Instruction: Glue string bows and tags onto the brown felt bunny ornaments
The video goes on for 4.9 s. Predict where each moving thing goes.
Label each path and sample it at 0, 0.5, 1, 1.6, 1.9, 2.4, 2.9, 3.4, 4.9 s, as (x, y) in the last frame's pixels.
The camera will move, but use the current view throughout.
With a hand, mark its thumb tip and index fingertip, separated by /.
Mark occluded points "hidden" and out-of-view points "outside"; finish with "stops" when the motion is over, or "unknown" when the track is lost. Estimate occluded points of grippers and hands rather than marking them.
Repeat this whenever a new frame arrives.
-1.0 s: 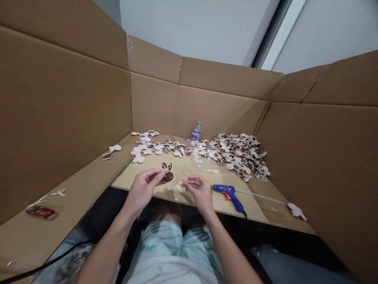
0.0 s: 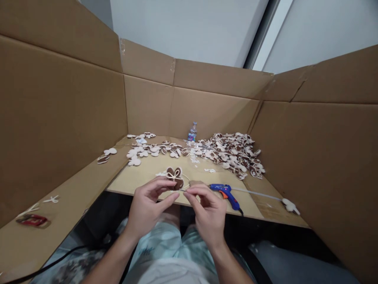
brown felt bunny ornament: (175, 179) (176, 181) (178, 185) (185, 189) (185, 194) (179, 202) (171, 210) (168, 209) (186, 186)
small white tag: (182, 191) (182, 192) (182, 197) (184, 200) (186, 205) (177, 212) (173, 219) (169, 215) hidden
left hand: (178, 194)/(178, 186) (179, 195)/(176, 191) (180, 198)/(174, 196) (183, 200)/(184, 199) (185, 200)/(184, 204) (180, 206)/(179, 210) (173, 213)/(170, 218) (151, 181)/(150, 183) unknown
right hand: (188, 193)/(186, 194) (186, 194)/(185, 194) (185, 197)/(188, 195) (184, 204)/(191, 191) (186, 210)/(192, 192) (190, 198)/(192, 208) (175, 209)/(172, 206) (172, 207)/(173, 203) (194, 179)/(193, 180)

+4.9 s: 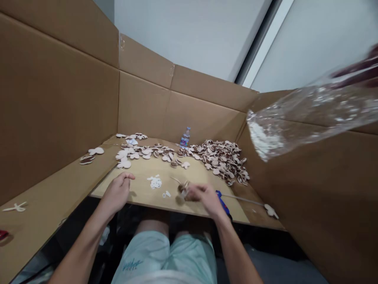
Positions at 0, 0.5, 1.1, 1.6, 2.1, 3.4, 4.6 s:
blue hot glue gun: (221, 201) (221, 201) (221, 201) (221, 201) (221, 201) (216, 195) (216, 190)
brown felt bunny ornament: (185, 165) (185, 165) (188, 163) (189, 162) (180, 159) (183, 195) (180, 189)
right hand: (191, 185)/(189, 186) (188, 177)/(189, 174) (178, 164)/(179, 161) (191, 161)/(190, 159) (183, 163)/(180, 156) (217, 198)/(220, 193) (221, 199)/(219, 192)

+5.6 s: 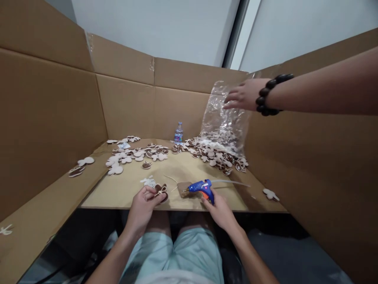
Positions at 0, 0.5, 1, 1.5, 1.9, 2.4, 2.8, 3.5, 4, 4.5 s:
blue hot glue gun: (203, 188) (204, 186) (201, 191) (201, 191) (202, 191) (203, 189) (210, 185) (213, 190) stops
brown felt bunny ornament: (161, 192) (163, 190) (168, 192) (168, 192) (167, 192) (168, 193) (155, 185) (137, 181) (139, 183) (154, 191)
small white tag: hidden hidden hidden hidden hidden hidden hidden (162, 195) (161, 204) (176, 198)
left hand: (166, 193)/(154, 196) (166, 196)/(167, 193) (173, 200)/(175, 194) (173, 201)/(174, 194) (172, 201)/(174, 195) (172, 200)/(173, 194) (159, 192)/(159, 186) (143, 185)/(142, 180) (144, 188)/(145, 184) (157, 196)/(160, 192)
right hand: (204, 196)/(204, 189) (203, 196)/(205, 190) (201, 202)/(202, 194) (203, 203)/(203, 192) (204, 202)/(204, 191) (206, 201)/(206, 190) (210, 193)/(212, 188) (165, 217)/(162, 203) (162, 209)/(156, 213) (178, 199)/(181, 195)

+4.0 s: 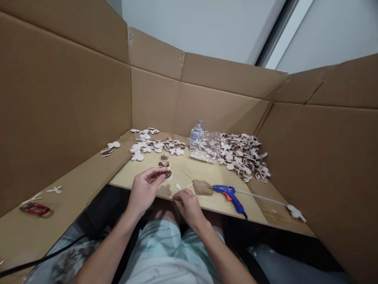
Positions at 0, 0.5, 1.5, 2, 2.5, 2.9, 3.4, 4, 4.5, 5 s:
brown felt bunny ornament: (165, 170) (178, 180) (196, 191) (200, 194) (203, 199) (204, 201) (206, 203) (207, 219) hidden hidden
small white tag: (177, 194) (193, 191) (208, 199) (210, 208) (210, 210) (211, 212) (212, 215) hidden hidden hidden
left hand: (167, 175)/(168, 172) (179, 185)/(182, 182) (196, 199)/(199, 194) (202, 209)/(203, 199) (204, 212)/(205, 208) (206, 215)/(204, 213) (208, 215)/(202, 211) (210, 237)/(205, 224) (167, 167)/(169, 167) (170, 151)/(168, 150)
right hand: (177, 199)/(172, 201) (195, 192)/(198, 189) (211, 204)/(214, 200) (215, 211)/(224, 212) (214, 212)/(224, 216) (213, 214)/(223, 216) (216, 219)/(216, 196) (214, 227)/(210, 222) (236, 199)/(239, 193) (235, 198)/(232, 197)

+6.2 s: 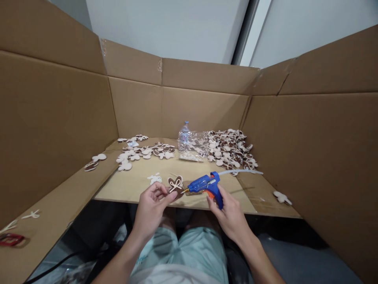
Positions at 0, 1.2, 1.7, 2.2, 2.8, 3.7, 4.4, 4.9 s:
blue hot glue gun: (208, 185) (217, 179) (217, 188) (219, 191) stops
brown felt bunny ornament: (176, 186) (175, 186) (147, 173) (142, 175) (136, 176) (137, 176) (138, 176) (142, 178)
left hand: (176, 193)/(166, 196) (172, 190)/(162, 195) (150, 176)/(141, 176) (148, 177)/(140, 177) (146, 177)/(138, 177) (146, 178)/(146, 174) (145, 178)/(147, 174) (150, 180)/(152, 175)
right hand: (209, 196)/(209, 186) (218, 189)/(219, 181) (214, 192)/(216, 188) (166, 190)/(167, 192) (166, 182)/(162, 179) (163, 181)/(158, 180) (157, 175)/(161, 178) (169, 179)/(171, 177)

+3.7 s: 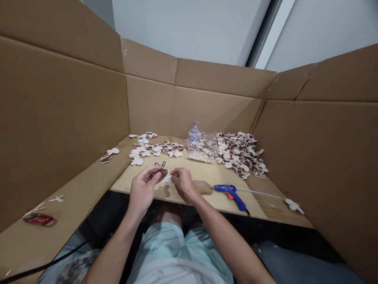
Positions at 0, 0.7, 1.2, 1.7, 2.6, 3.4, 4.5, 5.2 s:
blue hot glue gun: (230, 192) (230, 192) (230, 192) (230, 192) (230, 192) (230, 192) (227, 190) (229, 178)
brown felt bunny ornament: (161, 170) (162, 169) (167, 171) (176, 174) (182, 180) (191, 201) hidden hidden
brown felt bunny ornament: hidden hidden hidden hidden hidden hidden (137, 156) (170, 165)
small white tag: hidden (173, 176) (183, 175) (191, 187) (187, 189) hidden hidden hidden
left hand: (163, 172)/(162, 169) (162, 173)/(162, 169) (168, 174)/(168, 171) (177, 183)/(178, 177) (184, 191)/(185, 187) (198, 214)/(190, 208) (148, 160)/(145, 156) (172, 166)/(165, 165)
right hand: (173, 178)/(169, 176) (169, 171)/(172, 174) (184, 176)/(185, 174) (192, 188)/(194, 187) (189, 190)/(194, 190) (197, 202)/(192, 202) (235, 197)/(234, 196) (231, 188)/(232, 181)

